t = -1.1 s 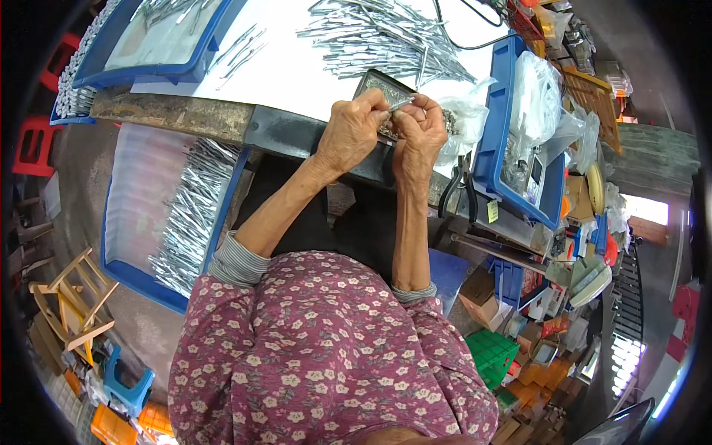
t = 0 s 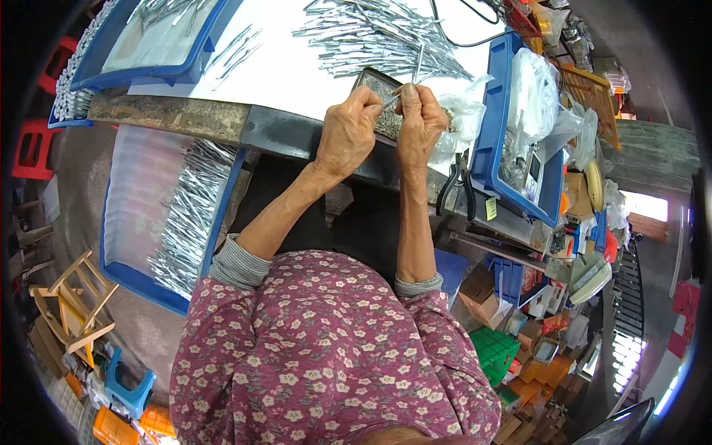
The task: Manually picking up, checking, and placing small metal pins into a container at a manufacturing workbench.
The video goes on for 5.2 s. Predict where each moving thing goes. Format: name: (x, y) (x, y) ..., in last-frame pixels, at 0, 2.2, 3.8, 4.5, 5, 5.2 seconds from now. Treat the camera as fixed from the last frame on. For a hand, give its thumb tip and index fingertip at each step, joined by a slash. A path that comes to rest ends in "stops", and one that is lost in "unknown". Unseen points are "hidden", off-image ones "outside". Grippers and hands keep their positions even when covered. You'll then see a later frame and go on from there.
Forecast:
left hand: (377, 106)/(380, 110) (373, 120)/(378, 115) (371, 112)/(376, 110) (371, 114)/(378, 111) (379, 111)/(381, 107) (370, 107)/(376, 106)
right hand: (408, 86)/(397, 94) (438, 119)/(438, 118) (388, 116)/(394, 107) (388, 116)/(397, 106) (389, 112)/(403, 93) (385, 105)/(395, 88)

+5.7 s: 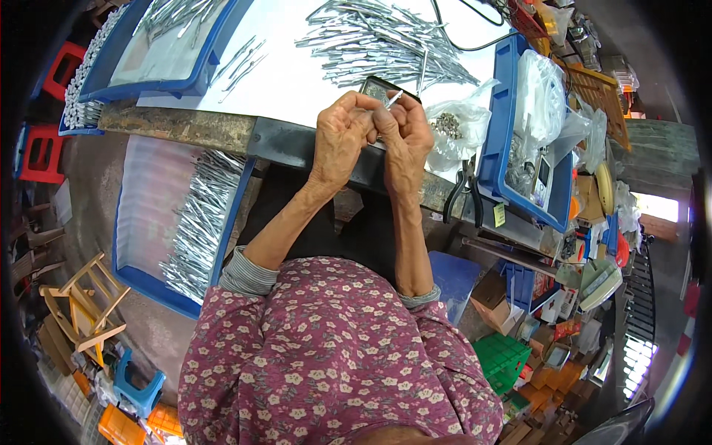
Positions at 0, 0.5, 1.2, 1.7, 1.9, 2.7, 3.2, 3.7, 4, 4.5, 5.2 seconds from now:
slim silver metal pin: (392, 101) (394, 100) (369, 91) (237, 56) (238, 61) (244, 79) (244, 79) hidden hidden hidden hidden
slim silver metal pin: hidden hidden hidden hidden hidden hidden (305, 60) (317, 96) (328, 76) (362, 84) (387, 97)
left hand: (376, 113)/(381, 113) (378, 117)/(382, 116) (357, 100)/(358, 98) (244, 75)/(252, 64) (270, 64)/(276, 56) (329, 49)/(325, 48) (322, 53)/(315, 54) (314, 77)/(304, 80) (334, 82)/(320, 79) (357, 93)/(354, 88) (375, 110)/(379, 103)
right hand: (392, 106)/(391, 100) (392, 106)/(409, 92) (403, 99)/(399, 90) (403, 121)/(410, 108) (400, 127)/(408, 114) (397, 128)/(404, 115) (396, 120)/(397, 111) (391, 114)/(395, 111) (385, 113)/(393, 113) (396, 110)/(398, 112) (399, 113)/(395, 107)

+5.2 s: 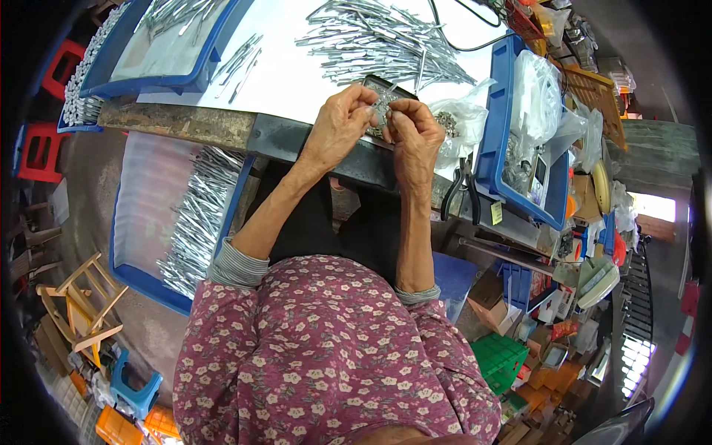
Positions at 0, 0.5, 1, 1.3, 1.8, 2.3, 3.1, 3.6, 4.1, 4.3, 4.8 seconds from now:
slim silver metal pin: (385, 96) (385, 105) (386, 105) (387, 105) (387, 112) (385, 109) (386, 112) (381, 106) (385, 115) (390, 114) (381, 112)
left hand: (372, 109)/(376, 102) (373, 116)/(378, 111) (372, 114)/(375, 111) (370, 115)/(372, 114) (373, 119)/(375, 119) (367, 118)/(369, 118) (369, 117)/(371, 117) (368, 114)/(374, 119) (377, 129)/(376, 127) (377, 127)/(378, 125) (369, 123)/(374, 116)
right hand: (396, 112)/(392, 106) (391, 113)/(390, 107) (391, 114)/(394, 111) (388, 115)/(392, 113) (388, 117)/(396, 117) (386, 116)/(392, 113) (391, 118)/(397, 116) (433, 117)/(435, 111) (436, 119)/(437, 120) stops

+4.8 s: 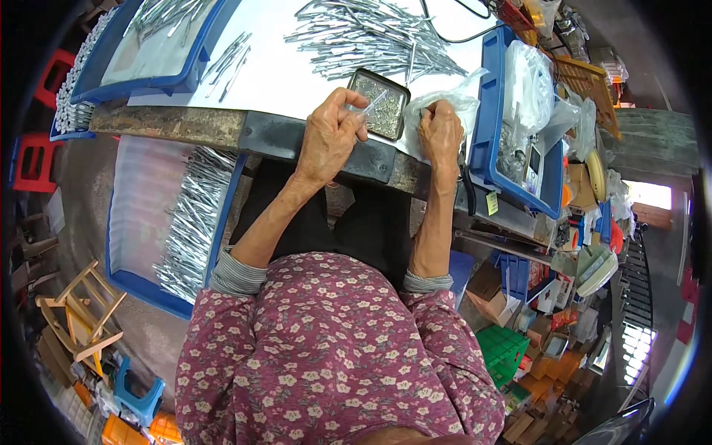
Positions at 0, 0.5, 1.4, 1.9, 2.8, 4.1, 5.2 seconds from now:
left hand: (361, 117)/(365, 109) (361, 116)/(365, 110) (358, 117)/(362, 111) (359, 114)/(362, 108) (363, 111)/(366, 105) (361, 118)/(366, 112) (356, 102)/(360, 99)
right hand: (428, 110)/(433, 114) (427, 112)/(433, 116) (429, 112)/(434, 115) (440, 112)/(438, 114) (382, 112)/(383, 109) (379, 116)/(394, 98) (371, 100)/(377, 92)

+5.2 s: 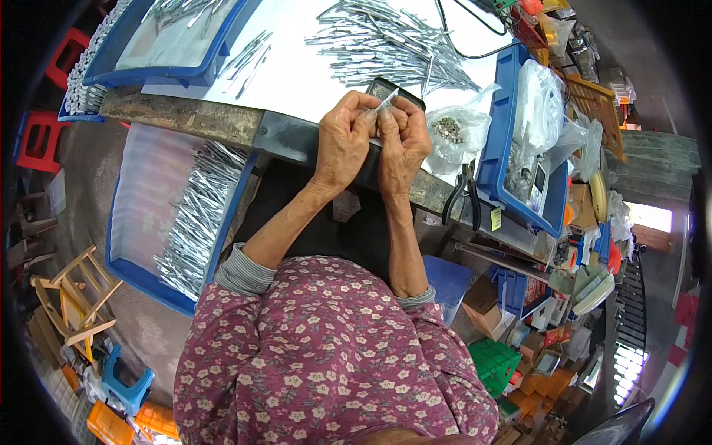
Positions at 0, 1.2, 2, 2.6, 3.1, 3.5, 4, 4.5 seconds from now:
slim silver metal pin: (386, 101) (400, 113) (260, 48) hidden hidden hidden hidden hidden
left hand: (374, 111)/(379, 108) (384, 125)/(390, 124) (258, 60)/(262, 51) (280, 62)/(290, 53) (363, 76)/(360, 69) (349, 77)/(350, 69) (320, 87)/(332, 76) (309, 89)/(313, 82)
right hand: (389, 110)/(394, 102) (402, 112)/(416, 101) (393, 120)/(393, 117) (384, 121)/(391, 120) (385, 119)/(394, 121) (395, 117)/(400, 119) (397, 117)/(400, 118) (399, 114)/(394, 110)

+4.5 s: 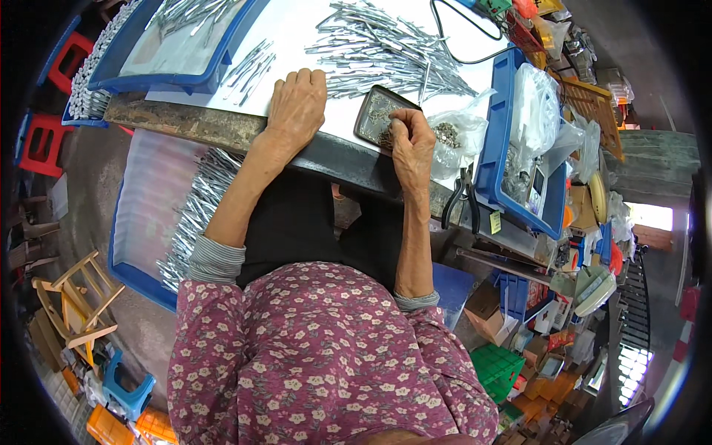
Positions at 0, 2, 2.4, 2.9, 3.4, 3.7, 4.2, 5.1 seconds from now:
slim silver metal pin: (330, 86) (391, 117) (393, 111) (392, 119) (394, 118) (389, 111) (387, 111) (392, 118)
left hand: (309, 98)/(312, 90) (381, 121)/(386, 120) (383, 126)/(385, 123) (382, 130)/(382, 128) (379, 127)/(378, 121) (376, 124)/(377, 125) (373, 121)/(376, 122) (382, 124)/(388, 120)
right hand: (397, 120)/(392, 116) (398, 120)/(404, 114) (397, 123)/(402, 117) (397, 124)/(403, 117) (407, 127)/(413, 116) (426, 126)/(428, 115) (443, 134)/(444, 128) (455, 131)/(457, 131)

